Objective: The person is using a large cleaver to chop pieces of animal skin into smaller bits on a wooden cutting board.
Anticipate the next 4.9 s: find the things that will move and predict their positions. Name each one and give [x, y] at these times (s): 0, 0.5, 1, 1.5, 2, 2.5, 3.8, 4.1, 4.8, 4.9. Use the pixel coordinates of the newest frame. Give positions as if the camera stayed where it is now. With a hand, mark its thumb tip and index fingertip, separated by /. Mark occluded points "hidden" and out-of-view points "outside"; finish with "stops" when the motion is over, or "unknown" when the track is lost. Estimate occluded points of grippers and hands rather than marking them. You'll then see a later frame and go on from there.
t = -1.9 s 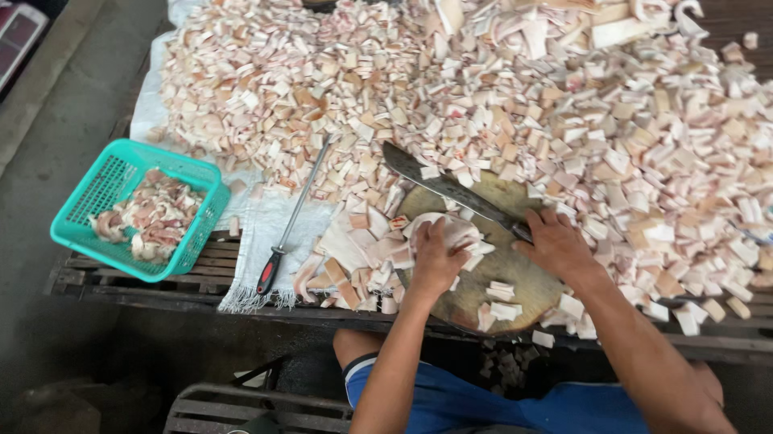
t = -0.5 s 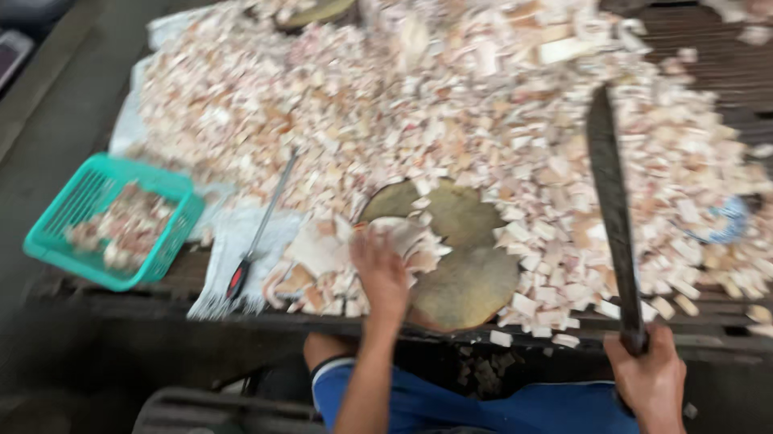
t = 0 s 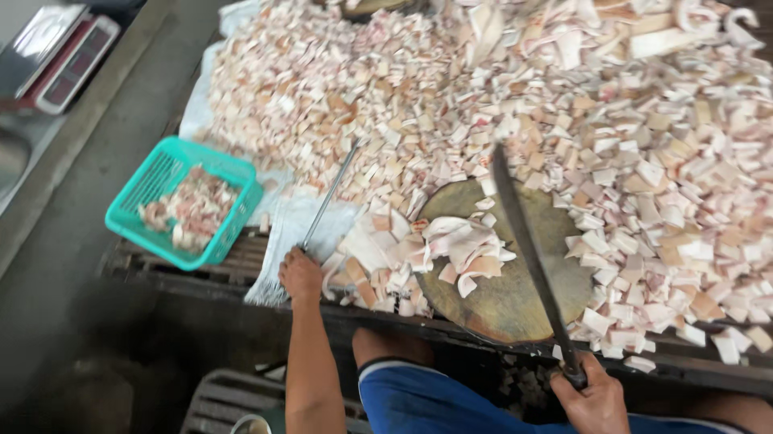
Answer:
long dark cleaver: [535, 268] [448, 289] outside [464, 309] outside [448, 315] [724, 235] [631, 226] [541, 287] [539, 286]
sharpening steel with red and black handle: [324, 207] [421, 263] [581, 352] [574, 313] [653, 359] [586, 334] [542, 332] [559, 317] [391, 217] [391, 217]
left hand: [314, 258]/[293, 247] [402, 333]/[395, 332] [494, 417]/[494, 400] [502, 389]/[494, 386] [525, 414]/[521, 399] [508, 404]/[505, 405] [468, 397]/[459, 397] [491, 356]/[473, 358] [452, 250]/[446, 227] [453, 248]/[451, 225]
right hand: [556, 374]/[567, 365] [529, 379]/[534, 354] [732, 385]/[740, 378] [563, 426]/[567, 405] outside [569, 406]/[572, 379] [715, 360]/[727, 358] [588, 374]/[587, 370] [551, 357]/[549, 360] [551, 360]/[546, 353]

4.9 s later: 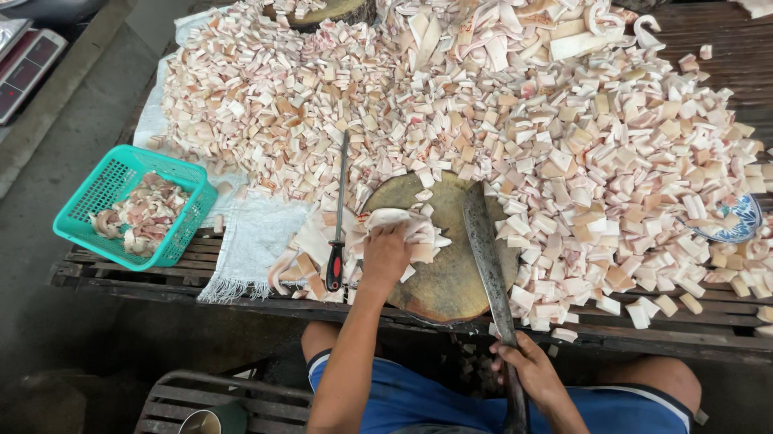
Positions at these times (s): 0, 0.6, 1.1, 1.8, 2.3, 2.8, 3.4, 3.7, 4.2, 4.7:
long dark cleaver: [492, 277] [494, 278] [542, 280] [516, 278] [505, 281] [523, 277] [519, 278] [598, 241] [548, 267] [518, 281]
long strip of animal skin: [395, 217] [437, 222] [452, 286] [458, 300] [452, 310] [464, 274] [463, 310] [447, 319] stops
left hand: [407, 244]/[405, 222] [415, 221]/[414, 223] [455, 293]/[449, 266] [460, 317]/[446, 293] [405, 308]/[398, 310] [466, 280]/[451, 255] [423, 323]/[409, 319] [411, 335]/[397, 337] [419, 341]/[407, 339] [444, 323]/[433, 311]
right hand: [503, 346]/[499, 340] [511, 338]/[508, 342] [550, 352]/[561, 322] [544, 356]/[552, 318] [538, 358]/[542, 322] [548, 354]/[556, 317] [553, 360]/[560, 322] [596, 370]/[624, 345] [574, 379]/[587, 340] [556, 374]/[557, 329]

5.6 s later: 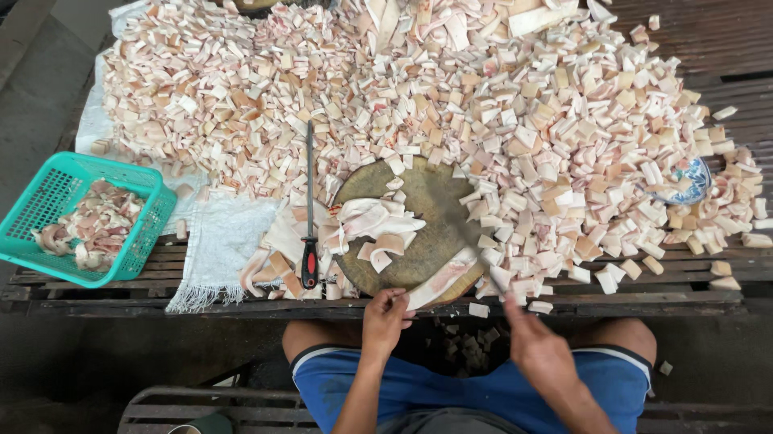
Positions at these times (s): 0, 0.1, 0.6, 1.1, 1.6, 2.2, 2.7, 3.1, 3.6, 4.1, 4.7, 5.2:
long dark cleaver: [477, 253] [474, 249] [464, 249] [454, 251] [451, 258] [464, 261] [456, 257] [499, 243] [464, 294] [508, 239] [512, 223] [512, 226]
short tan strip of animal skin: [385, 245] [385, 245] [385, 245] [385, 245] [385, 245] [385, 245] [385, 245] [385, 245] [386, 246] [439, 261] [465, 270] [466, 276]
left hand: [404, 295]/[405, 290] [404, 293]/[404, 286] [407, 295]/[404, 290] [413, 295]/[413, 287] [426, 286]/[425, 278] [429, 289]/[427, 281] [438, 281]/[432, 278] [440, 279]/[432, 271] [385, 260]/[371, 247] [431, 261]/[433, 260] [449, 274]/[443, 266] [451, 276]/[444, 265]
right hand: [523, 324]/[520, 290] [523, 327]/[517, 288] [511, 329]/[508, 289] [506, 336]/[501, 295] [507, 341]/[502, 299] [511, 343]/[508, 302] [511, 347]/[505, 306] [523, 347]/[529, 314] [525, 373]/[519, 339] [544, 314]/[544, 277] [540, 323]/[547, 293] [535, 334]/[543, 301]

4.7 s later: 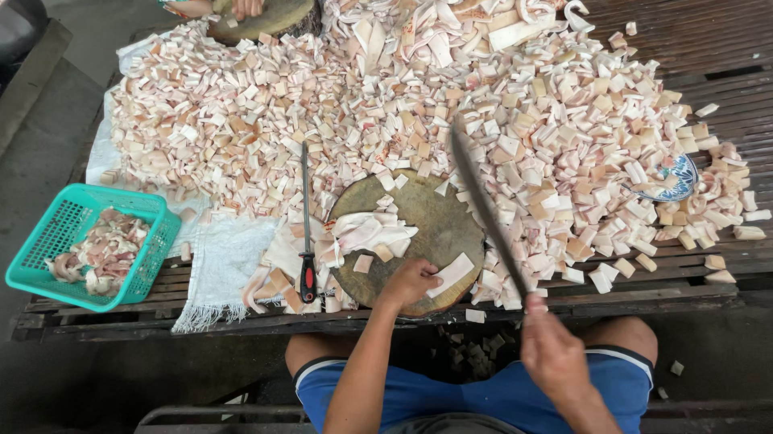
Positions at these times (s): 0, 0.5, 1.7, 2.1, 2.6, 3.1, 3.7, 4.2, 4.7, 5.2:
long dark cleaver: [493, 227] [493, 229] [471, 270] [495, 240] [503, 239] [464, 254] [468, 262] [459, 281] [456, 276] [499, 239]
white strip of animal skin: [355, 222] [355, 222] [355, 222] [357, 217] [432, 262] [416, 286] [422, 287] [418, 298] [437, 283] [438, 280]
left hand: [440, 281]/[435, 273] [442, 283]/[435, 272] [344, 228]/[341, 213] [349, 214]/[346, 211] [430, 256]/[434, 258] [399, 299]/[404, 291] [410, 296]/[418, 288] [405, 300]/[406, 292] [430, 286]/[426, 279] [420, 296]/[415, 281]
right hand: [526, 323]/[529, 292] [522, 334]/[526, 300] [520, 348]/[513, 311] [530, 315]/[530, 279] [527, 322]/[535, 287] [506, 332]/[505, 293] [519, 355]/[515, 316] [511, 362]/[503, 318] [513, 361]/[504, 319] [545, 356]/[552, 328]

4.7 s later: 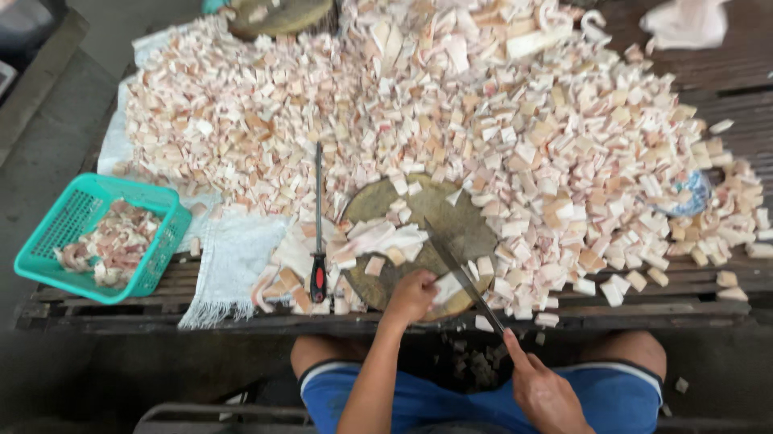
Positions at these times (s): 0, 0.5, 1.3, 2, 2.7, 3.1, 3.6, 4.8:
long dark cleaver: [465, 281] [514, 246] [484, 263] [479, 281] [503, 230] [519, 243] [509, 250] [490, 262]
pinkish strip of animal skin: [368, 239] [368, 239] [368, 239] [368, 239] [367, 234] [372, 216] [467, 297] [450, 285]
left hand: [437, 290]/[434, 283] [428, 300]/[423, 284] [410, 281]/[412, 274] [426, 304]/[423, 297] [349, 243]/[357, 222] [376, 240]/[373, 207] [452, 294]/[447, 283] [438, 309]/[423, 286]
right hand: [519, 368]/[513, 326] [555, 365]/[565, 337] [547, 371]/[549, 336] [539, 374]/[533, 338] [550, 307]/[549, 273] [549, 333]/[554, 295] [545, 341]/[554, 304] [539, 359]/[537, 319]

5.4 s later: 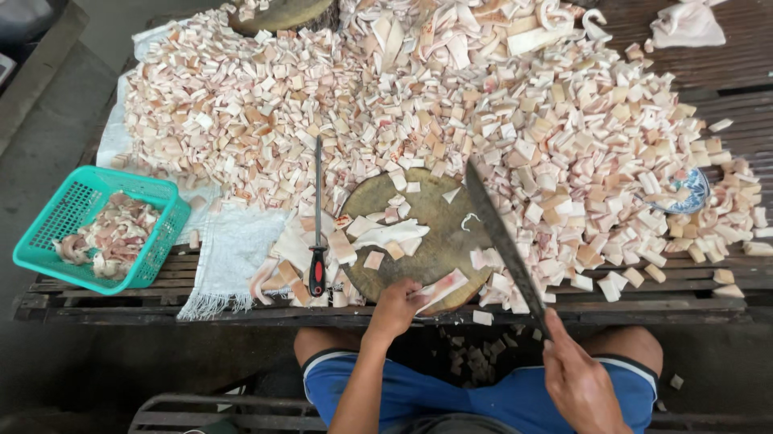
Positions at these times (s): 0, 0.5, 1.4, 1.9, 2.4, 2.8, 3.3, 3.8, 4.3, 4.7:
long dark cleaver: [507, 251] [486, 257] [458, 281] [451, 287] [463, 297] [491, 241] [501, 241] [500, 258] [490, 265] [509, 229]
jagged white strip of animal skin: [399, 234] [399, 234] [399, 234] [399, 234] [399, 234] [395, 226] [386, 211] [457, 274] stops
left hand: [426, 298]/[418, 286] [410, 296]/[409, 290] [430, 293]/[426, 287] [434, 297]/[429, 293] [358, 238]/[365, 211] [366, 239]/[369, 221] [395, 218]/[394, 209] [438, 283]/[440, 272] [435, 287]/[438, 276] [445, 288]/[442, 272]
right hand: [547, 352]/[552, 316] [534, 355]/[537, 318] [517, 366]/[507, 324] [517, 373]/[506, 332] [528, 369]/[518, 333] [533, 316]/[531, 283] [533, 316]/[536, 283] [534, 337]/[538, 300] [530, 342]/[532, 306] [532, 340]/[539, 306]

